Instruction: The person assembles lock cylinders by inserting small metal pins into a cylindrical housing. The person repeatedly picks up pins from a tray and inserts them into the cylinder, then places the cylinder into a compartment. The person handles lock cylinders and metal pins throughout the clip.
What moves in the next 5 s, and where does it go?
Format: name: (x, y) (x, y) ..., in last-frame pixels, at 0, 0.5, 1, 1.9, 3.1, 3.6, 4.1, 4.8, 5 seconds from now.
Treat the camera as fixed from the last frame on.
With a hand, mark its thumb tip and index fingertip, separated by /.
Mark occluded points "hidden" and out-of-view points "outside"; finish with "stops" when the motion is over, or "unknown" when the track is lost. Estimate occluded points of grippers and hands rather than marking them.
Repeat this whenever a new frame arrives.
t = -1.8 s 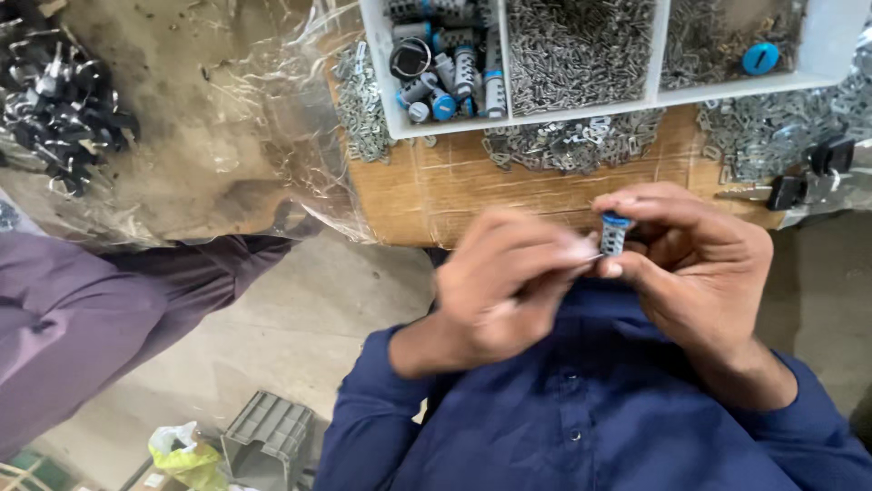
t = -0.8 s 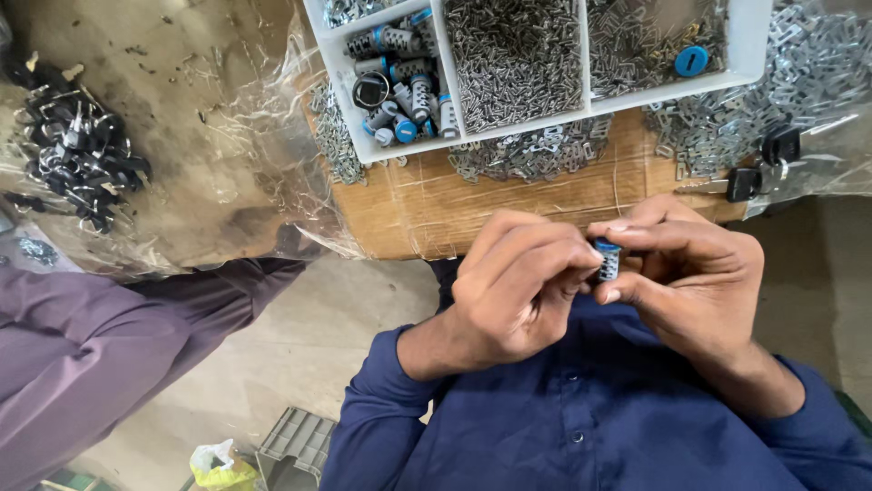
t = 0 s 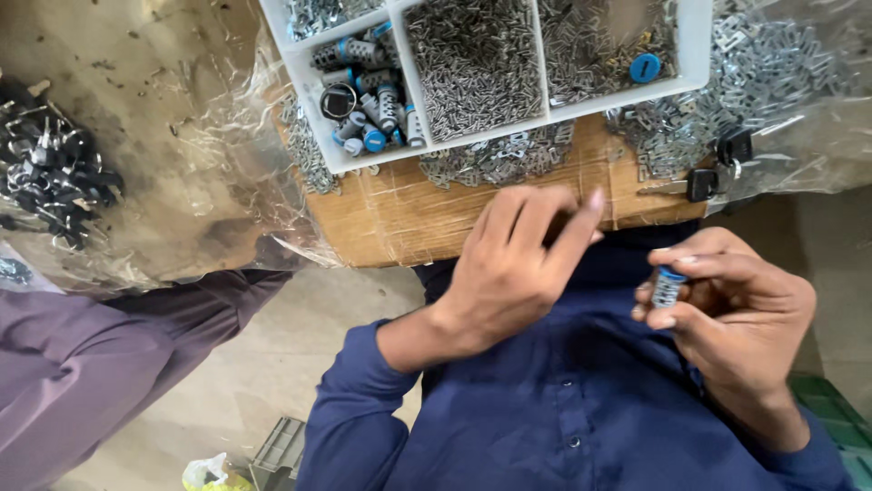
grey lock cylinder with blue cap: (666, 288) (613, 254) (674, 275) (544, 316) (579, 258) (589, 312) (672, 288) (634, 255) (718, 250)
left hand: (604, 231)/(609, 185) (583, 273)/(599, 255) (618, 224)/(614, 168) (542, 317)/(541, 282) (543, 289)/(544, 283) (567, 323)/(578, 297) (608, 195)/(599, 132) (500, 241)/(506, 227) (552, 265)/(573, 235)
right hand: (654, 300)/(672, 264) (604, 281)/(619, 241) (660, 290)/(679, 254) (567, 335)/(556, 298) (577, 281)/(585, 245) (599, 321)/(600, 284) (658, 305)/(679, 262) (632, 281)/(655, 237) (703, 276)/(747, 228)

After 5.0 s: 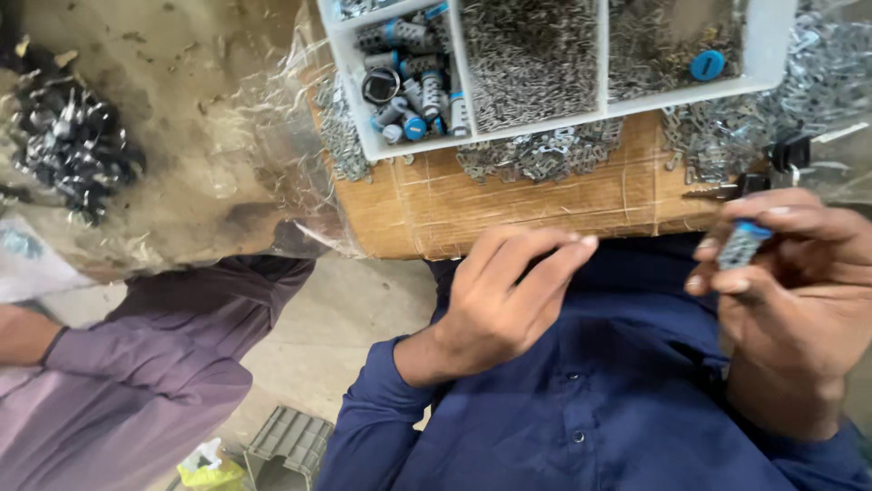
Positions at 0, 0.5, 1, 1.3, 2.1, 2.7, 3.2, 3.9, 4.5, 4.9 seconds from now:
grey lock cylinder with blue cap: (741, 245) (687, 252) (633, 251) (621, 307) (681, 242) (593, 291) hidden hidden hidden hidden
pair of black-headed keys on a ring: (774, 168) (774, 168) (774, 168) (774, 168) (462, 221) (491, 320) hidden hidden hidden hidden
grey lock cylinder with blue cap: (432, 95) (432, 95) (432, 95) (432, 95) (432, 95) (432, 95) (432, 95) (432, 95) (514, 104) (582, 111)
left hand: (574, 256)/(599, 226) (574, 258)/(588, 238) (584, 270)/(588, 263) (614, 312)/(634, 291) (530, 244)/(517, 182) (546, 313)/(530, 294) (440, 310)/(442, 288) (473, 230)/(463, 201) (446, 136)/(423, 110) (516, 171)/(519, 125)
right hand: (725, 272)/(772, 224) (673, 276)/(701, 230) (633, 274)/(648, 234) (637, 308)/(642, 268) (707, 241)/(696, 224) (602, 280)/(601, 265) (636, 281)/(634, 254) (699, 200)/(707, 174) (756, 211)/(783, 192) (669, 115)/(665, 68)

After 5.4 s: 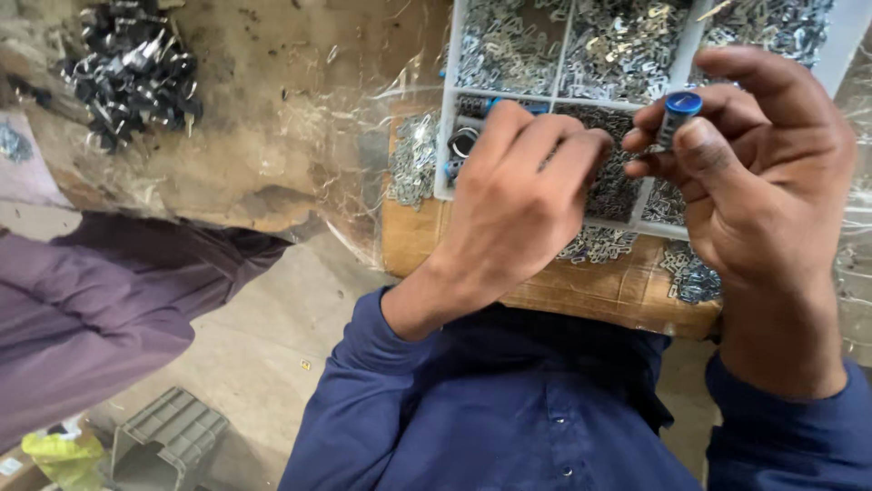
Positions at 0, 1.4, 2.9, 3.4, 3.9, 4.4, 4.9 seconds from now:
grey lock cylinder with blue cap: (676, 120) (662, 156) (660, 151) (667, 147) (677, 133) (663, 145) (662, 147)
left hand: (581, 162)/(600, 137) (632, 166)/(624, 152) (626, 151)/(605, 137) (657, 159)/(609, 161) (635, 148)/(622, 132) (637, 148)/(618, 146) (632, 151)/(606, 148)
right hand: (698, 127)/(705, 88) (644, 177)/(680, 163) (649, 171)/(693, 139) (642, 172)/(686, 155) (664, 152)/(707, 108) (656, 160)/(696, 134) (653, 156)/(699, 134)

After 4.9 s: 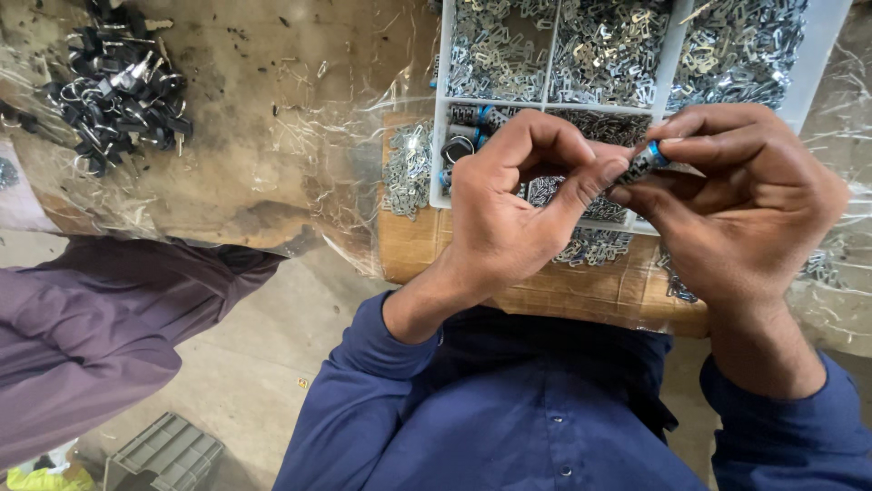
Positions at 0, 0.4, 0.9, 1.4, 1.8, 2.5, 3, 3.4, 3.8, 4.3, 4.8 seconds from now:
grey lock cylinder with blue cap: (642, 162) (641, 163) (653, 159) (647, 170) (648, 179) (654, 169) (650, 175) (651, 181) (652, 182) (788, 298) (700, 420)
left hand: (611, 167)/(586, 165) (619, 179)/(595, 159) (616, 173)/(602, 161) (615, 171)/(590, 175) (624, 181)/(590, 184) (627, 175)/(607, 161) (620, 171)/(593, 157) (617, 174)/(585, 178) (614, 181)/(585, 166) (610, 229)/(642, 199) (774, 252)/(790, 247)
right hand: (633, 171)/(675, 150) (636, 172)/(666, 146) (633, 176)/(671, 149) (634, 182)/(674, 160) (625, 185)/(675, 174) (631, 182)/(675, 160) (625, 185)/(676, 175) (631, 188)/(690, 177) (636, 187)/(687, 170) (756, 314)/(823, 269) (679, 431)/(724, 415)

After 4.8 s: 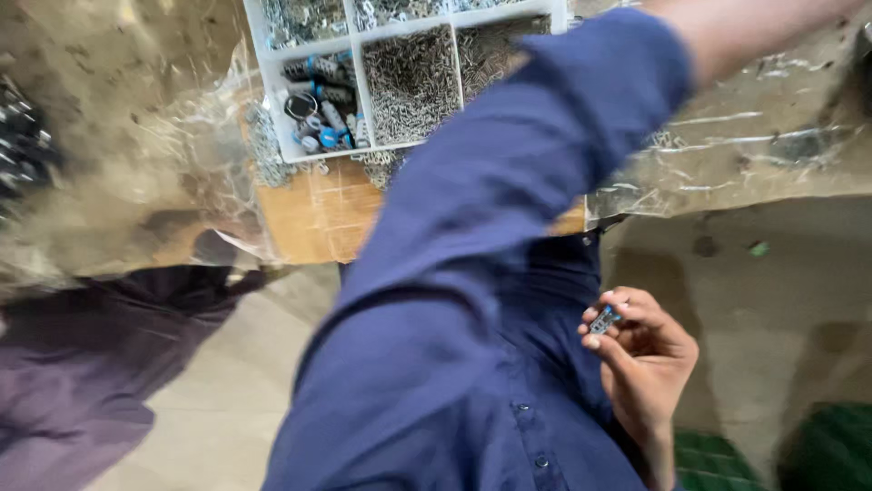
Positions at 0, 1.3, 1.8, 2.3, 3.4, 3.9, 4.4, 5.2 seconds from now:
grey lock cylinder with blue cap: (604, 321) (631, 256) (508, 282) (448, 324) (484, 280) (482, 279) (557, 286) (526, 274)
left hand: (602, 142)/(614, 132) (495, 227)/(490, 186) (396, 263)/(403, 242) (444, 321)/(434, 296) (392, 266)/(388, 257) (453, 269)/(453, 254) (518, 222)/(506, 179) (457, 278)/(467, 253)
right hand: (592, 338)/(620, 307) (608, 275)/(647, 240) (504, 304)/(512, 265) (465, 338)/(454, 308) (482, 300)/(486, 266) (480, 298)/(484, 265) (548, 303)/(562, 267) (519, 290)/(530, 252)

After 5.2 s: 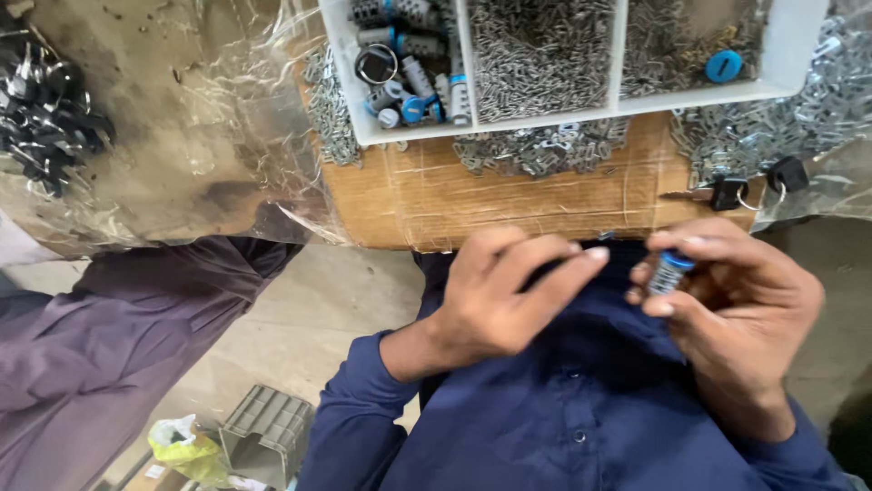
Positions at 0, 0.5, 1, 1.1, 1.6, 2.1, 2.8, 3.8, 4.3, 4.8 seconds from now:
grey lock cylinder with blue cap: (669, 273) (603, 283) (608, 285) (608, 296) (590, 267) (576, 275) (624, 289) (729, 282) (723, 287) (709, 284)
left hand: (574, 271)/(601, 245) (577, 280)/(576, 277) (540, 252)/(532, 212) (524, 255)/(510, 216) (475, 242)/(473, 230) (550, 283)/(542, 271) (522, 249)/(542, 229) (671, 211)/(664, 123) (636, 235)/(645, 181) (645, 254)/(671, 171)
right hand: (655, 292)/(682, 245) (598, 299)/(609, 257) (598, 310)/(606, 270) (601, 311)/(609, 274) (585, 288)/(599, 235) (577, 297)/(585, 255) (617, 303)/(630, 265) (714, 307)/(742, 257) (710, 311)/(737, 257) (691, 305)/(720, 262)

